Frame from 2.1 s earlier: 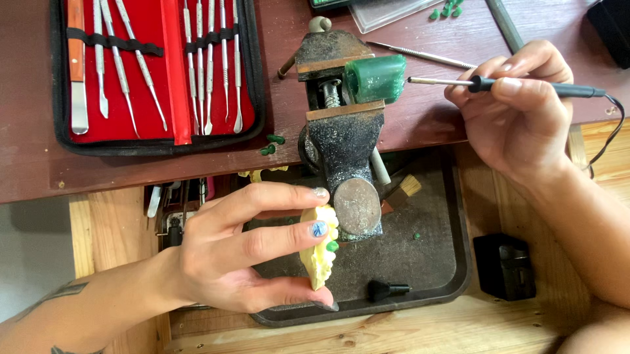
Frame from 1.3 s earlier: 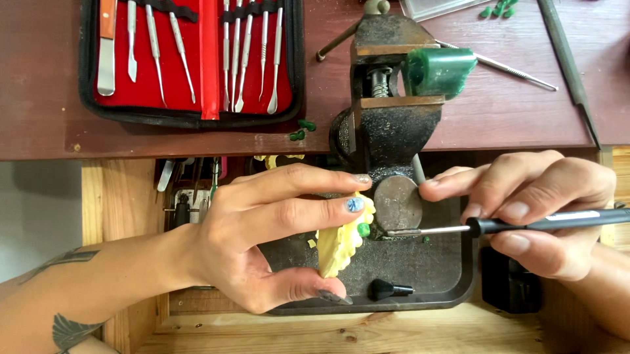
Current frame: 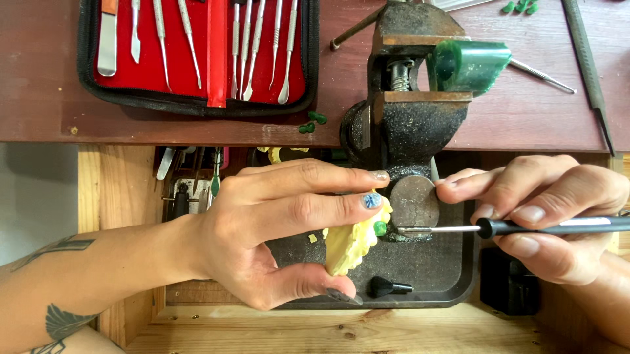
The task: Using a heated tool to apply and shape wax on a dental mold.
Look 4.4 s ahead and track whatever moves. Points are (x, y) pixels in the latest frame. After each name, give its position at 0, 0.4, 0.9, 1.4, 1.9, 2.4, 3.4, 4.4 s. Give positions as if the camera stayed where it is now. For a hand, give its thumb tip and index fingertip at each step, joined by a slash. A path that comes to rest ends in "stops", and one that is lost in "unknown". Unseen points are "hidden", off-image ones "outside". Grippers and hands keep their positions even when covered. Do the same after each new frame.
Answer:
yellow dental mold with green wax tooth: (354, 234) (355, 233) (354, 234) (351, 234) (348, 203) stops
black corded heated wax pen: (504, 227) (506, 225) (505, 222) (505, 232) (501, 223) (492, 214) (497, 213) (495, 209)
left hand: (348, 294)/(369, 209) (347, 293)/(370, 210) (347, 294)/(370, 208) (337, 288)/(367, 212) (312, 225)/(364, 170) (307, 225)/(365, 166) stops
right hand: (511, 239)/(525, 220) (515, 236)/(530, 219) (513, 231)/(532, 220) (514, 241)/(532, 223) (515, 237)/(532, 214) (509, 232)/(521, 206) (513, 231)/(523, 205) (512, 223)/(525, 200)

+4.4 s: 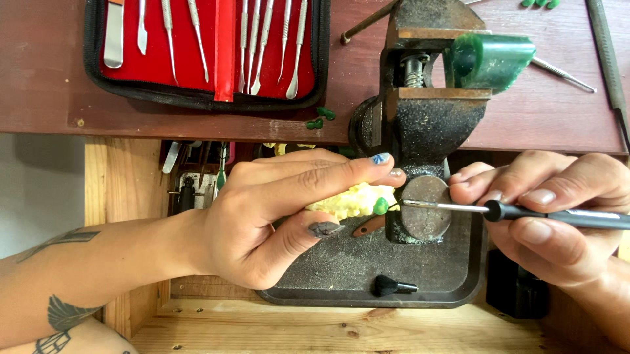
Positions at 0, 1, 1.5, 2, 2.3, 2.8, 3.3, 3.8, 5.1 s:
yellow dental mold with green wax tooth: (354, 201) (355, 203) (356, 213) (363, 225) (375, 210) (374, 218) (380, 232) (381, 228) (378, 227)
black corded heated wax pen: (510, 211) (510, 212) (557, 201) (600, 109) (596, 102) (589, 99) stops
left hand: (318, 224)/(378, 163) (320, 227)/(377, 163) (322, 242)/(380, 178) (327, 252)/(376, 216) (336, 254)/(368, 212) (346, 258)/(385, 219) (377, 295)/(392, 218) (382, 289)/(391, 201) (378, 292)/(386, 196)
right hand: (527, 227)/(542, 203) (525, 226)/(541, 203) (577, 217)/(587, 194) (608, 119)/(620, 106) (605, 113)/(619, 100) (601, 109)/(614, 99) (600, 106)/(616, 95) (602, 108)/(615, 98) (602, 109)/(612, 99)

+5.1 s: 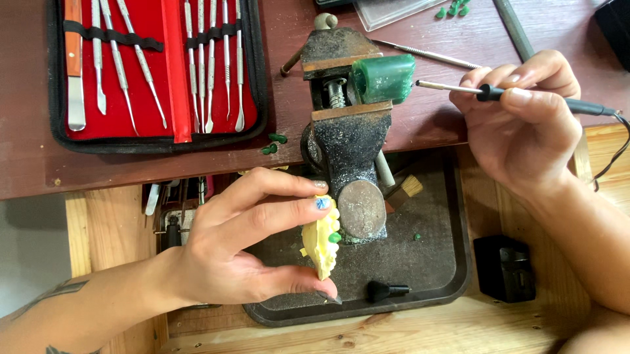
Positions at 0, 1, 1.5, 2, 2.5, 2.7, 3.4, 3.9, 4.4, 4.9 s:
yellow dental mold with green wax tooth: (321, 237) (319, 237) (312, 238) (302, 237) (298, 231) stops
black corded heated wax pen: (498, 94) (497, 94) (469, 221) (452, 224) (451, 219) (452, 216) (446, 211) stops
left hand: (333, 298)/(319, 208) (330, 298)/(319, 208) (316, 302)/(314, 209) (304, 294)/(312, 200) (293, 288)/(310, 192) (290, 282)/(302, 197) stops
right hand: (510, 101)/(514, 91) (507, 100)/(516, 90) (484, 231)/(489, 212) (469, 233)/(468, 215) (467, 228)/(471, 210) (470, 224)/(472, 206) (467, 219)/(467, 198) stops

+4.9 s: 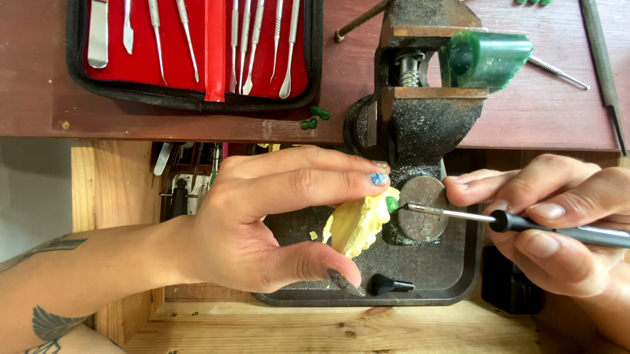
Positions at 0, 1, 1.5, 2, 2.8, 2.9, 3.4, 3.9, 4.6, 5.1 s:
yellow dental mold with green wax tooth: (359, 221) (359, 222) (360, 222) (359, 222) (368, 232) (368, 233) (377, 231) (377, 225) stops
black corded heated wax pen: (515, 222) (513, 221) (516, 221) (517, 219) (604, 104) (598, 104) (584, 107) (579, 108) stops
left hand: (349, 286)/(375, 187) (353, 285)/(374, 187) (351, 285)/(376, 187) (349, 284)/(374, 189) (363, 297)/(376, 206) (365, 297)/(374, 212) (375, 288)/(379, 220) (377, 268)/(382, 215) (371, 249)/(379, 207) (364, 243)/(375, 203)
right hand: (532, 236)/(547, 214) (532, 236)/(547, 216) (535, 232)/(547, 214) (537, 230)/(548, 212) (613, 105)/(620, 97) (611, 112)/(616, 97) (601, 121)/(607, 104) (590, 119)/(606, 104) stops

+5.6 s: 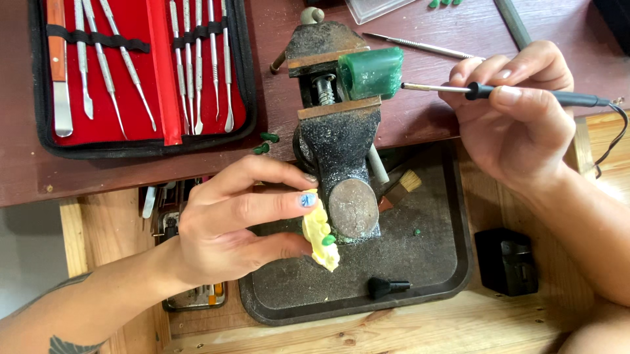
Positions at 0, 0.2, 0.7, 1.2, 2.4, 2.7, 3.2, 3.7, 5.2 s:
yellow dental mold with green wax tooth: (319, 233) (320, 234) (323, 239) (323, 238) (322, 238) (322, 242) stops
black corded heated wax pen: (488, 91) (488, 93) (488, 91) (489, 91) (513, 122) (468, 222) (449, 230) (446, 227) (444, 226)
left hand: (312, 247)/(305, 202) (312, 248)/(305, 202) (314, 251)/(307, 205) (314, 247)/(309, 205) (315, 250)/(312, 204) (316, 252)/(311, 207) (315, 250)/(312, 203) (306, 244)/(312, 214) (304, 243)/(308, 214)
right hand: (499, 100)/(507, 84) (501, 100)/(508, 84) (502, 99)/(508, 84) (501, 99)/(506, 84) (533, 138)/(546, 109) (489, 232)/(488, 212) (470, 238)/(463, 217) (467, 232)/(459, 209) (467, 230)/(455, 208)

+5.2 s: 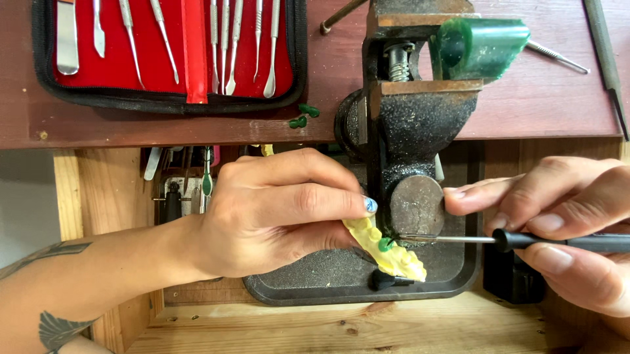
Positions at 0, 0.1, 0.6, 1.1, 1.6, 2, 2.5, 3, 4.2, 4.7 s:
right hand: (542, 248)/(544, 225) (542, 249)/(544, 226) (544, 252)/(545, 229) (542, 248)/(551, 230) (542, 254)/(551, 230) (540, 256)/(545, 235) (538, 254)/(543, 234) (547, 255)/(552, 232) stops

